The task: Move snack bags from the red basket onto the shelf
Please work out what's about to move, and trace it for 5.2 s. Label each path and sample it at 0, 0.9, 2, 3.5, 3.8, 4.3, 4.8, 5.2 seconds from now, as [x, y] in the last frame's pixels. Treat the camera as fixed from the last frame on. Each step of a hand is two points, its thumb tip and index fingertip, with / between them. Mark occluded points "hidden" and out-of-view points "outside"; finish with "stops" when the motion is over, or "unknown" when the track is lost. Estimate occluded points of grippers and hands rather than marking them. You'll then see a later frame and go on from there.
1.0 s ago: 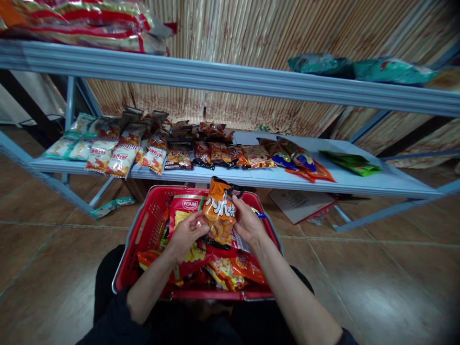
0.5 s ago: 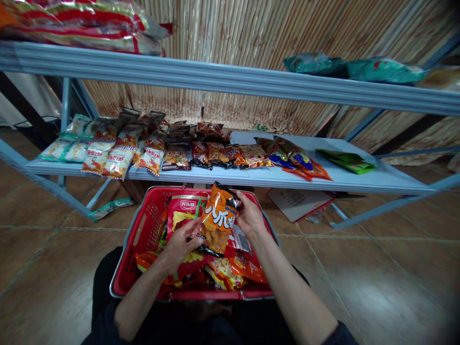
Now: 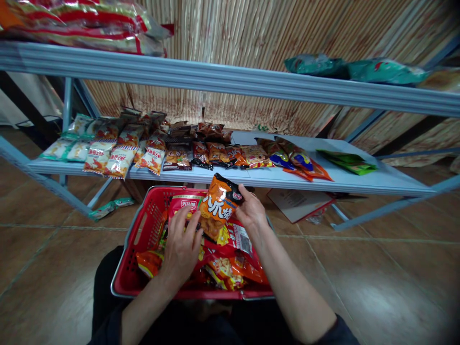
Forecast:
orange and black snack bag: [219, 207] [184, 189] [208, 198] [217, 213] [210, 207] [215, 204] [216, 215] [215, 214]
left hand: [199, 230]/[200, 211] [193, 196]/[182, 182] [203, 217]/[200, 215] [198, 228]/[198, 225] [194, 226]/[197, 221] [228, 250]/[236, 239] [205, 184]/[204, 181] [209, 182]/[207, 188]
right hand: [237, 183]/[236, 187] [222, 193]/[218, 186] [218, 221]/[219, 211] [231, 187]/[231, 191] [234, 190]/[235, 186] [222, 207]/[219, 200] [221, 216]/[214, 207] [221, 217]/[214, 207]

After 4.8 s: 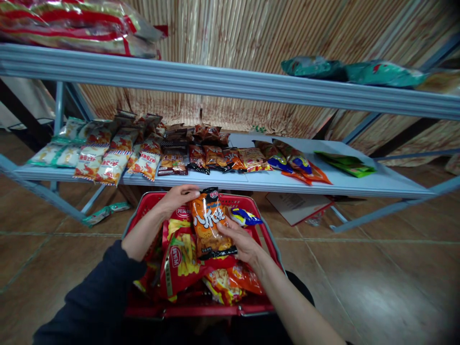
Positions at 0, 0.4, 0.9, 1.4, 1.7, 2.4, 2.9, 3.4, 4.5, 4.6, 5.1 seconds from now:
orange and black snack bag: [211, 224] [211, 223] [210, 209] [215, 196] [215, 195] [212, 160] [215, 159] [211, 162] stops
left hand: [200, 192]/[200, 188] [204, 189]/[203, 195] [206, 176]/[203, 180] [209, 193]/[209, 194] [218, 203]/[210, 192] [212, 167]/[207, 164] [201, 167]/[197, 166] [207, 166]/[199, 163] [191, 163]/[193, 163] [191, 162]/[192, 162] [197, 159]/[194, 162]
right hand: [217, 225]/[210, 215] [216, 227]/[210, 215] [222, 225]/[217, 215] [226, 211]/[222, 202] [226, 209]/[221, 201] [216, 172]/[216, 168] [220, 169]/[220, 164] [212, 172]/[212, 168] [215, 166]/[217, 169] stops

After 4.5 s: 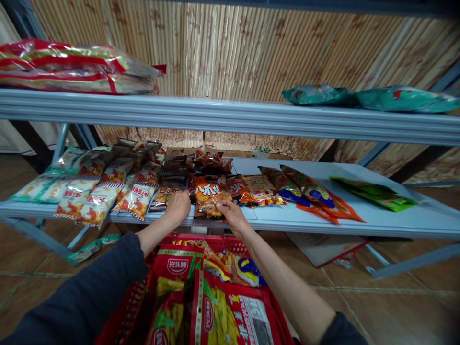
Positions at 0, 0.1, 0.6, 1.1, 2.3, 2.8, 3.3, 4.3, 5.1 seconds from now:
left hand: [187, 198]/[190, 196] [187, 196]/[189, 195] [195, 191]/[191, 194] [198, 189]/[196, 190] [197, 182]/[198, 175] [199, 179]/[199, 178] [195, 180]/[197, 180] [212, 193]/[204, 194] [211, 197]/[204, 192]
right hand: [215, 203]/[218, 205] [216, 205]/[218, 206] [218, 204]/[219, 201] [213, 205]/[216, 208] [227, 190]/[224, 195] [227, 192]/[224, 196] [228, 192]/[224, 197] [222, 193]/[222, 200] [226, 183]/[229, 184]

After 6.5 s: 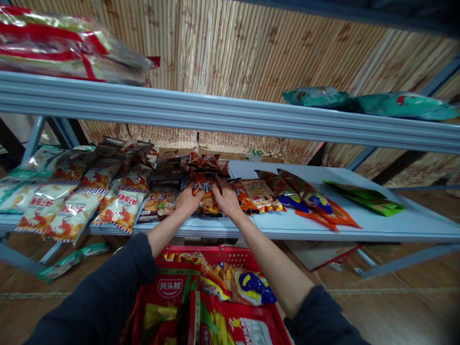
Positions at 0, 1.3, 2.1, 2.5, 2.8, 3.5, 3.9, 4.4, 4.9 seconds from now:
left hand: [202, 190]/[197, 184] [208, 214]/[204, 194] [196, 190]/[196, 180] [189, 190]/[196, 183] [187, 192]/[196, 184] [186, 196]/[196, 190] [184, 191]/[192, 186] [198, 204]/[198, 187] [201, 201]/[198, 187]
right hand: [214, 184]/[213, 176] [214, 195]/[214, 186] [219, 182]/[216, 193] [225, 181]/[219, 188] [225, 181]/[219, 188] [219, 185]/[214, 191] [215, 182]/[215, 178] [205, 193]/[210, 180] [205, 201]/[209, 186]

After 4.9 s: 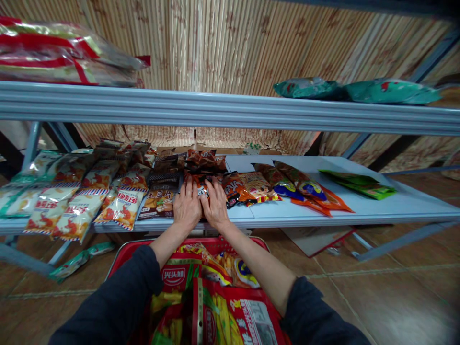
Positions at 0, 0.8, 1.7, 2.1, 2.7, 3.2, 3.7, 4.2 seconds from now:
left hand: [199, 195]/[196, 182] [205, 206]/[204, 191] [207, 207]/[203, 188] [208, 214]/[204, 192] [205, 209]/[202, 188] [208, 210]/[204, 191] [205, 205]/[201, 189] [207, 210]/[207, 193]
right hand: [204, 195]/[206, 180] [208, 207]/[206, 191] [200, 183]/[196, 176] [204, 186]/[204, 174] [203, 185]/[202, 176] [208, 184]/[207, 173] [213, 191]/[211, 186] [231, 188]/[233, 180]

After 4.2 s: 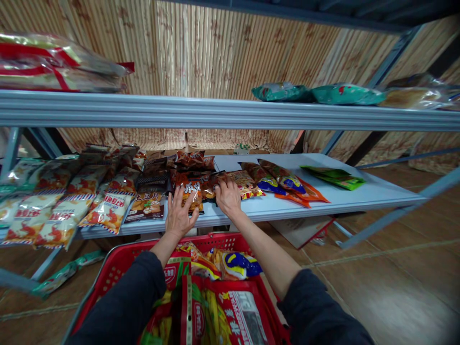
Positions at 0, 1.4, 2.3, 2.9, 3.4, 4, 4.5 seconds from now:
left hand: [195, 208]/[194, 192] [195, 209]/[193, 190] [196, 206]/[190, 189] [195, 207]/[191, 189] [192, 206]/[186, 188] [179, 271]/[189, 264] [110, 330]/[120, 322]
right hand: [218, 186]/[219, 179] [222, 186]/[223, 180] [221, 187]/[225, 177] [219, 188]/[224, 177] [224, 213]/[219, 206] [194, 341]/[188, 308] outside/[176, 328]

